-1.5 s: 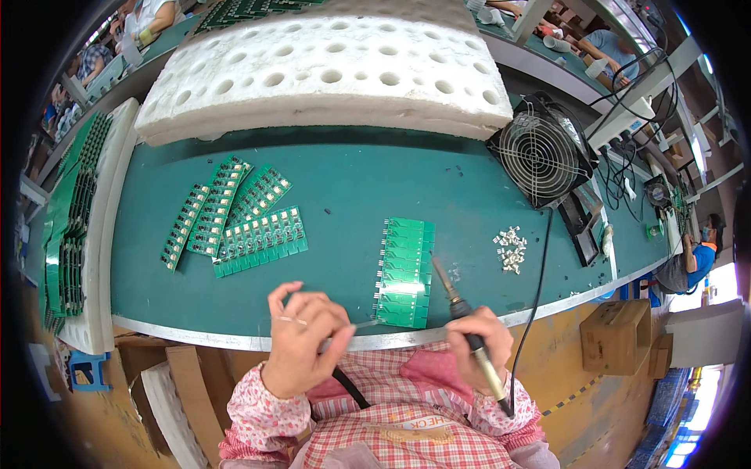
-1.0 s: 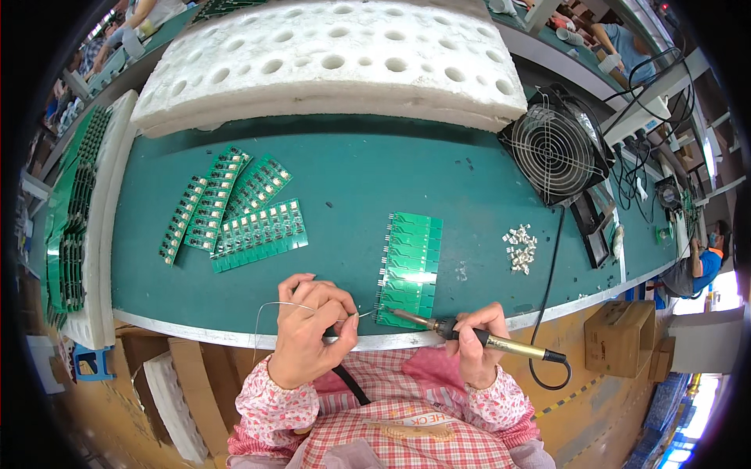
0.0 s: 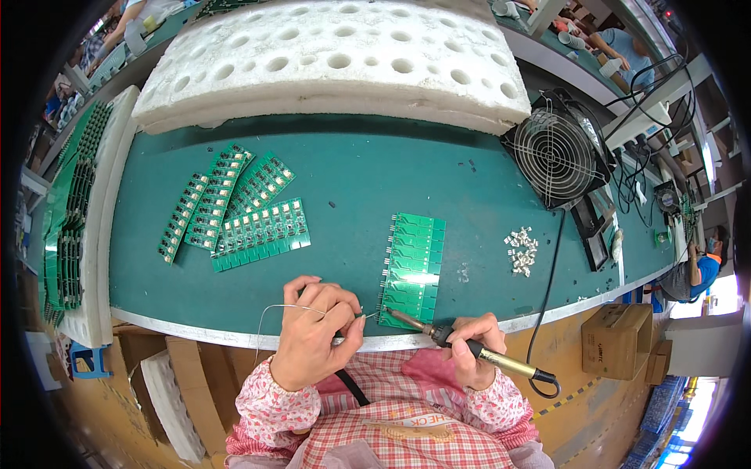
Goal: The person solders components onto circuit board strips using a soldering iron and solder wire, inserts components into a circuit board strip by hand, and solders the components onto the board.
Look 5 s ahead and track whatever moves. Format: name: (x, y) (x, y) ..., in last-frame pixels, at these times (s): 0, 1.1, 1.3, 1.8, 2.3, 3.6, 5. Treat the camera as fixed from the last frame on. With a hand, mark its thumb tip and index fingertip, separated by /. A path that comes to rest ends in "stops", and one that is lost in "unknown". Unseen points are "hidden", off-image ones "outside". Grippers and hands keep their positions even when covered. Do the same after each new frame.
right hand: (448, 340)/(457, 335) (450, 336)/(457, 333) (449, 336)/(457, 333) (472, 336)/(473, 331) (458, 340)/(462, 337) (457, 340)/(461, 337) (461, 349)/(463, 344)

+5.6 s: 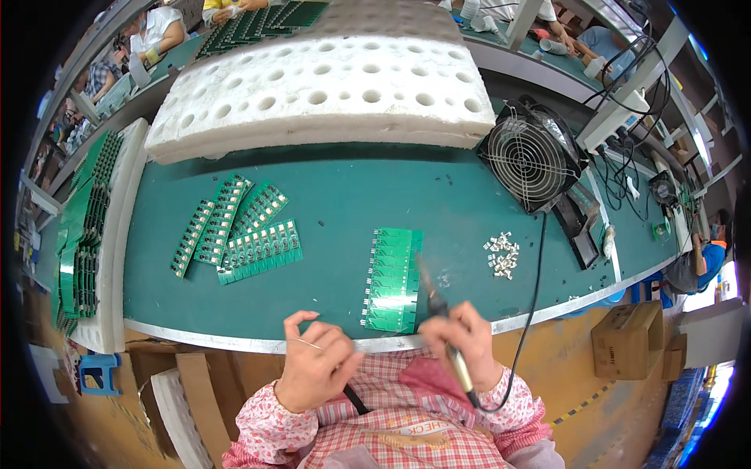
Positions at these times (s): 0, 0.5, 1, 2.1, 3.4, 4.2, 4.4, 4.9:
soldering iron: (447, 331) (442, 245) (485, 263) (486, 267) (490, 280) (494, 290) (498, 284) (492, 279)
solder wire: (310, 344) (313, 314) (331, 225) (334, 220) (320, 214) hidden hidden hidden
green circuit board strip: (393, 280) (394, 279) (406, 244) (406, 253) (404, 259) outside (310, 6) (308, 18)
left hand: (355, 351)/(346, 356) (312, 319)/(311, 338) (353, 259)/(350, 242) (349, 250)/(351, 234) (336, 255)/(338, 239) (273, 19)/(269, 23) (287, 24)/(284, 23) (286, 32)/(282, 37)
right hand: (431, 333)/(428, 323) (416, 247)/(440, 207) (459, 253)/(479, 232) (452, 277)/(471, 260) (443, 283)/(465, 268) (453, 282)/(468, 267) (453, 286)/(468, 270) (450, 289)/(465, 271)

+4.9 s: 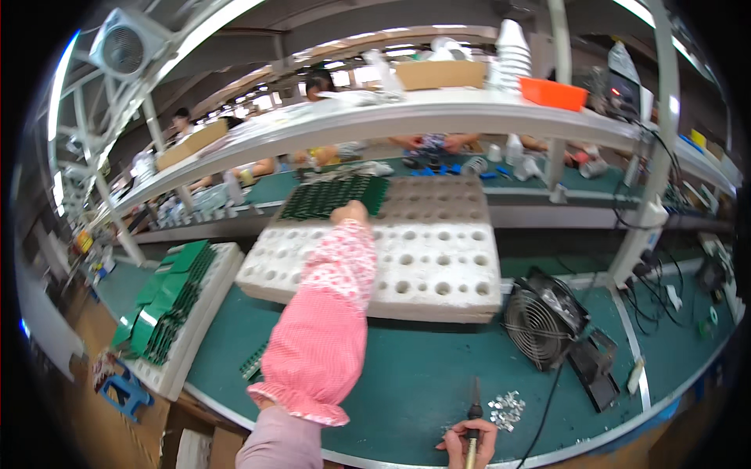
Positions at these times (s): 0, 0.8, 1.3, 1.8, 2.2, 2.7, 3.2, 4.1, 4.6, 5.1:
soldering iron: (473, 431) (470, 435) (627, 417) (623, 369) (623, 379) stops
solder wire: hidden (261, 341) (235, 340) (227, 353) (236, 352) (384, 417) (378, 396) (402, 373) (414, 359) (406, 357)
green circuit board strip: (263, 354) (263, 354) (271, 348) (265, 358) (282, 353) (408, 437) (408, 424) (420, 423) (401, 402) (395, 393)
left hand: (355, 206)/(353, 208) (274, 346)/(270, 345) (265, 353)/(255, 340) (277, 361)/(257, 350) (295, 372)/(272, 344) (417, 448)/(414, 423) (381, 423)/(378, 416) (421, 417)/(430, 401) (404, 386)/(410, 381) (402, 385)/(410, 378)
right hand: (450, 436)/(465, 423) (463, 432)/(474, 423) (626, 407)/(627, 398) (624, 365)/(629, 358) (578, 407)/(574, 394) (430, 432)/(427, 415) (450, 442)/(459, 438) (441, 407)/(445, 388) (499, 406)/(502, 395) (487, 413)/(492, 407)

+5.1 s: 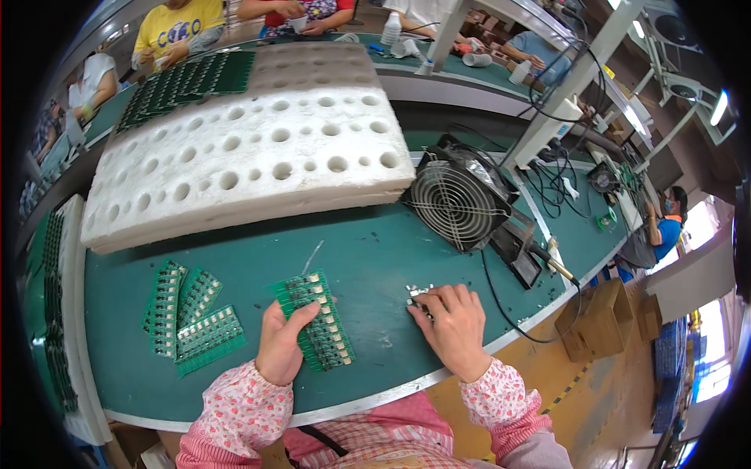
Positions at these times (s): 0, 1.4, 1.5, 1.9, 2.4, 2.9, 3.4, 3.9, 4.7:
solder wire: (306, 266) (305, 273) (305, 273) (307, 274) (309, 275) (317, 284) (305, 273) (313, 278) (313, 276)
green circuit board strip: (315, 321) (316, 328) (316, 329) (317, 329) (318, 331) (322, 342) (321, 329) stops
left hand: (314, 305)/(319, 292) (330, 310)/(319, 295) (332, 311)/(319, 297) (333, 312)/(320, 300) (335, 314)/(321, 300) (340, 319)/(326, 304) (332, 307)/(319, 298) (336, 312)/(325, 303) (337, 311)/(326, 303)
right hand: (420, 309)/(424, 302) (346, 287)/(343, 288) (344, 285)/(341, 287) (344, 285)/(344, 285) (345, 288)/(348, 285) (348, 295)/(351, 292) (430, 281)/(434, 270) (396, 302)/(402, 295) (362, 311)/(360, 307)

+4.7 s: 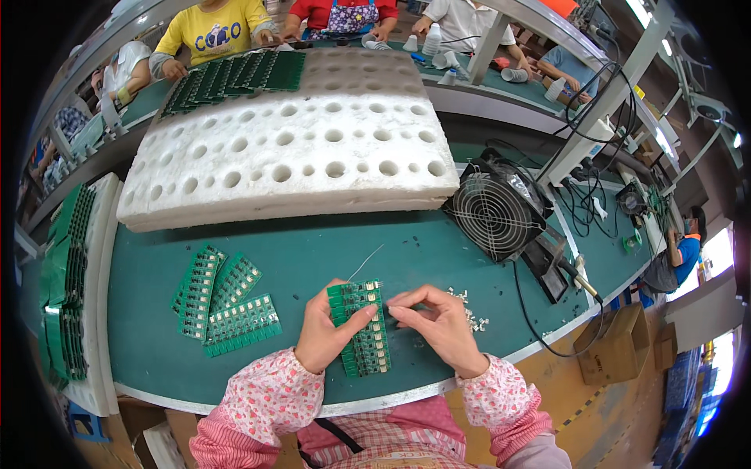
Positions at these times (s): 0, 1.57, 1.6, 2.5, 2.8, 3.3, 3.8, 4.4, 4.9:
solder wire: (354, 273) (374, 279) (373, 279) (392, 270) (396, 269) (376, 272) (376, 276) (363, 263) (402, 268)
green circuit board strip: (360, 328) (367, 333) (366, 331) (375, 326) (377, 326) (368, 325) (365, 331) (358, 322) (377, 319)
left hand: (374, 308)/(364, 299) (379, 320)/(372, 305) (378, 320)/(372, 304) (392, 312)/(388, 295) (393, 313)/(389, 296) (383, 316)/(375, 297) (381, 322)/(373, 303) (380, 320)/(371, 294) (395, 318)/(391, 293)
right hand: (398, 310)/(397, 306) (443, 303)/(445, 295) (441, 302)/(443, 294) (441, 299)/(437, 290) (439, 307)/(438, 301) (396, 303)/(391, 304) (393, 307)/(392, 308) (436, 291)/(445, 281) (465, 283)/(470, 279)

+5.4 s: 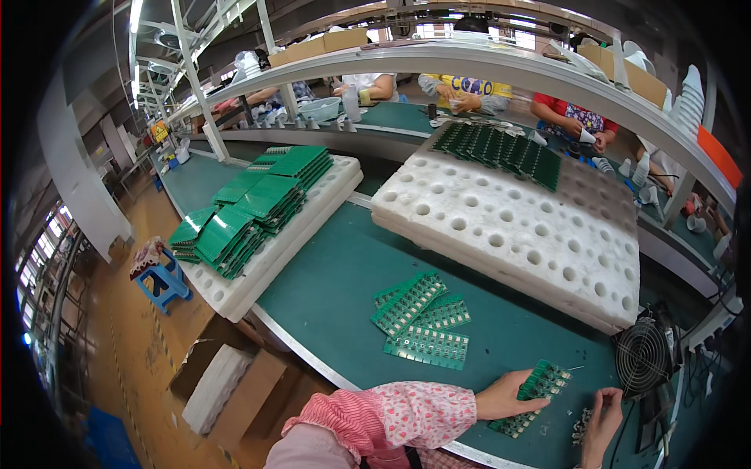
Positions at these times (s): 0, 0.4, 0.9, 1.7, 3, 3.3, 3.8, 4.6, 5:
solder wire: (574, 368) (575, 371) (569, 370) (560, 368) (566, 349) (569, 350) (571, 361) (564, 355) (561, 354)
left hand: (547, 403)/(552, 382) (546, 407)/(551, 382) (535, 402)/(535, 386) (531, 409)/(540, 389) (543, 391)/(547, 371) (543, 391)/(548, 368) (541, 400)/(546, 376) (536, 396)/(539, 381) (531, 393)/(533, 379)
right hand: (602, 396)/(602, 397) (582, 406)/(586, 401) (556, 405)/(568, 395) (545, 404)/(558, 392) (558, 406)/(561, 402) (559, 404)/(562, 400) (564, 409)/(565, 406) (549, 397)/(545, 395) (544, 399)/(538, 398)

